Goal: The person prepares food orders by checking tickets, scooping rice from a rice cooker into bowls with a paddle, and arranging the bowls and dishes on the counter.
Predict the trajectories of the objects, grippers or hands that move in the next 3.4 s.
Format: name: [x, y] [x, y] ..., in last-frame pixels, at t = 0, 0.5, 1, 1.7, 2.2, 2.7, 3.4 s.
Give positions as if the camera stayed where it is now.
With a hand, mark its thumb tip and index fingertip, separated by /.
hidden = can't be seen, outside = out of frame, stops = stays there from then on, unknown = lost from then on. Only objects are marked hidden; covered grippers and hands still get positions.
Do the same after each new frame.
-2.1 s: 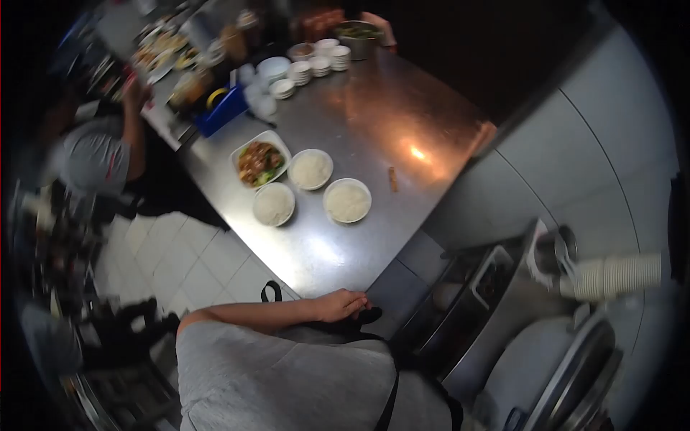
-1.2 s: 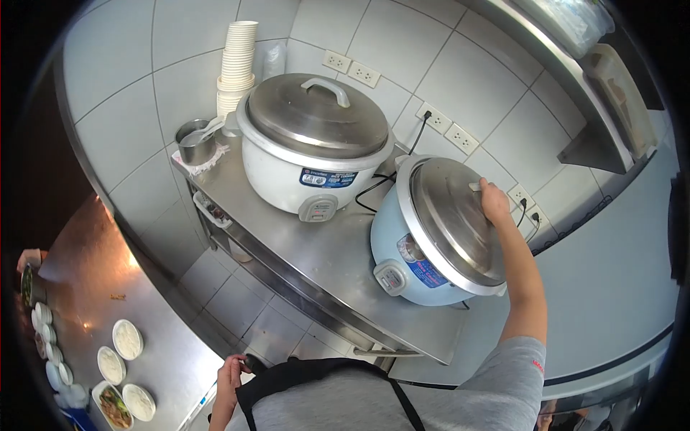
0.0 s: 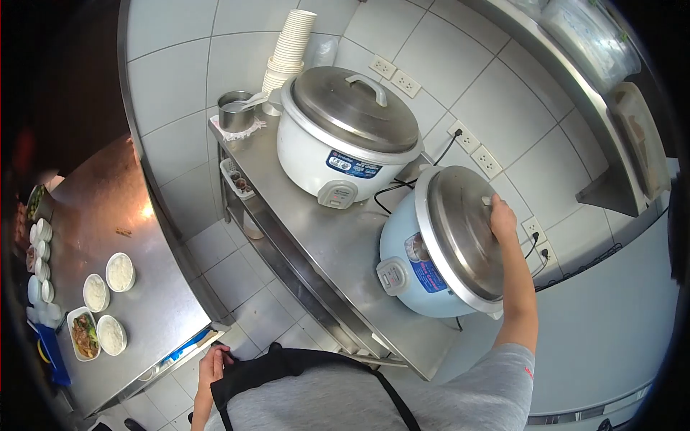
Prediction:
square white dish of meat stew: [83, 334] [83, 334] [83, 334] [81, 332] [68, 255] [64, 244] [64, 244]
white bowl of rice: [96, 293] [96, 293] [96, 293] [94, 297] [89, 245] [83, 226] [83, 226]
white bowl of rice: [121, 272] [121, 272] [121, 272] [121, 272] [121, 272] [113, 272] [80, 258]
white bowl of rice: [111, 335] [111, 335] [111, 335] [111, 335] [111, 335] [104, 333] [70, 296]
left hand: [216, 350]/[226, 351] [221, 348]/[230, 349] [142, 361]/[150, 355] [70, 344]/[78, 343] [59, 271]/[64, 270] [90, 343]/[102, 336] [84, 310]/[103, 310]
right hand: [496, 206]/[496, 203] [486, 203]/[494, 194] [325, 270]/[318, 254] [97, 310]/[73, 289] [85, 259]/[72, 229] [110, 279]/[115, 234] [111, 245]/[112, 227]

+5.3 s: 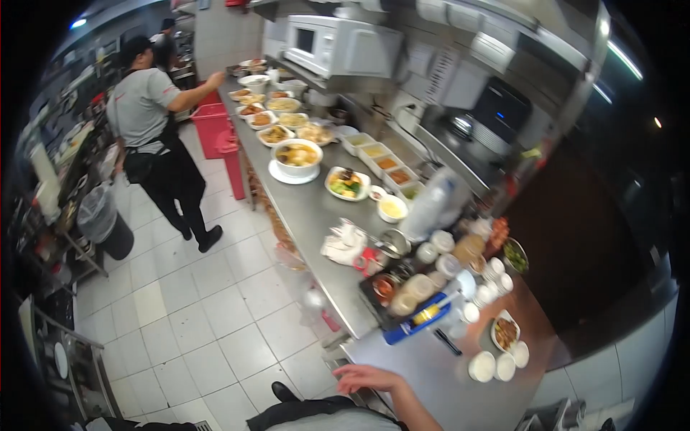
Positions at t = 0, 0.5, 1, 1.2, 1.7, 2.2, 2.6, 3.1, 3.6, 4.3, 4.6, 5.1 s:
long paper order ticket: [493, 47] [493, 47] [493, 47] [493, 47] [493, 47] [493, 47] [499, 26] [327, 129] hidden hidden hidden hidden
short paper order ticket: [431, 11] [431, 11] [431, 11] [431, 11] [431, 11] [431, 11] [431, 11] [431, 11] [431, 11] [431, 11] [431, 11] [383, 82]

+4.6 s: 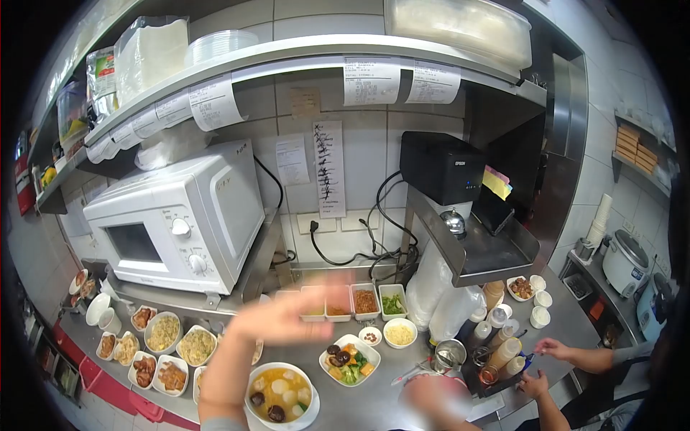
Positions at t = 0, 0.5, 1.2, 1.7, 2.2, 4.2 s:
short paper order ticket: [371, 82] [412, 272] [363, 410] hidden hidden hidden
red and clear pen: [408, 376] [408, 376] [418, 372] [393, 427] [389, 422] [400, 370]
left hand: [333, 334]/[353, 295] [400, 295]/[401, 266] [367, 430]/[353, 407] unknown
right hand: [408, 391]/[409, 388] [414, 389]/[411, 386] [408, 382]/[410, 380] [384, 429]/[384, 427] [379, 423]/[380, 421] unknown

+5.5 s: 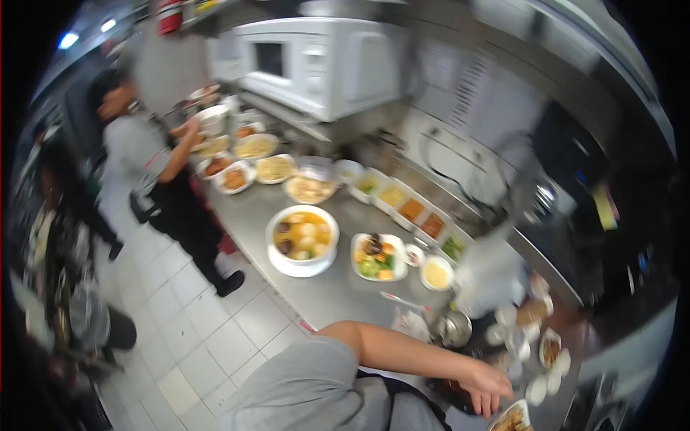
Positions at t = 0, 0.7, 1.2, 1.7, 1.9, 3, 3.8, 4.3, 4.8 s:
square white dish of noodles: [512, 420] [534, 426] [544, 411] stops
short paper order ticket: [507, 15] [507, 15] [507, 15] [403, 281] [346, 310] [335, 299] [331, 306] [479, 15] [501, 13]
red and clear pen: [404, 302] [404, 302] [404, 302] [404, 302] [399, 300] [350, 342] [377, 314] [404, 305] [408, 305]
left hand: [512, 396]/[512, 398] [472, 350]/[476, 345] outside [402, 263]/[420, 249] [338, 319]/[347, 301] [324, 320]/[332, 287] [325, 320]/[332, 288] [471, 12]/outside outside
right hand: [537, 415]/[535, 402] outside [568, 425]/[564, 423] [478, 361]/[472, 355] [407, 311]/[412, 308] [338, 325]/[338, 325] [371, 305]/[371, 303] [404, 316]/[409, 302] [408, 319]/[417, 307]

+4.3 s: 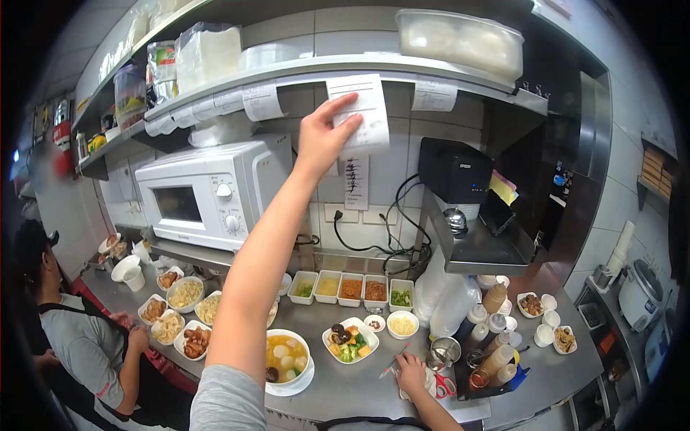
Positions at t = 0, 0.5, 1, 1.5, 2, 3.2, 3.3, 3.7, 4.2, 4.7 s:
short paper order ticket: [359, 113] [370, 94] [462, 125] hidden hidden hidden hidden hidden hidden hidden
wooden clothespin: hidden hidden hidden [478, 282] [484, 279] hidden hidden [548, 304] [553, 295] [557, 285]
left hand: [359, 119]/[356, 98] [369, 82]/[365, 66] [455, 240]/[445, 225] [447, 252]/[436, 235] [429, 255]/[431, 234] [443, 251]/[439, 242] [444, 251]/[443, 239] [443, 252]/[442, 230] [554, 292]/[546, 272] [559, 283]/[556, 284]
right hand: [401, 369]/[397, 357] [407, 368]/[407, 356] [551, 313]/[543, 313] [486, 285]/[484, 286] [495, 284]/[495, 283] [563, 283]/[564, 278] [562, 298]/[561, 295] [551, 314]/[550, 314] [544, 303]/[542, 304] [560, 284]/[557, 285]

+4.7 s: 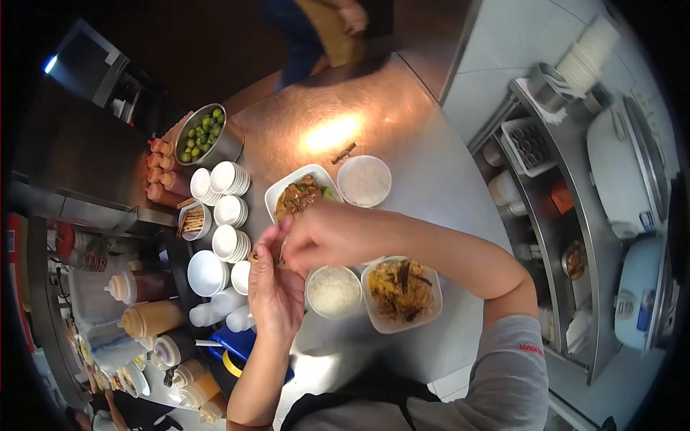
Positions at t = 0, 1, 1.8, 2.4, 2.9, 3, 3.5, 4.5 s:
wooden clothespin: [257, 256] [257, 372] [196, 428] [197, 423] [199, 418] [198, 417] [201, 414] [210, 427]
wooden clothespin: hidden [256, 351] outside outside [205, 422] [206, 424] [208, 417] outside
left hand: [257, 254]/[272, 228] [247, 362]/[244, 347] outside/[204, 429] [202, 430]/[193, 415] [205, 427]/[200, 418] [205, 427]/[201, 418] [208, 423]/[202, 415] outside/[207, 426]
right hand: [301, 219]/[296, 214] [265, 359]/[267, 351] outside outside/[199, 423] [213, 428]/[207, 421] [214, 428]/[210, 423] [216, 424]/[214, 418] outside/[219, 430]

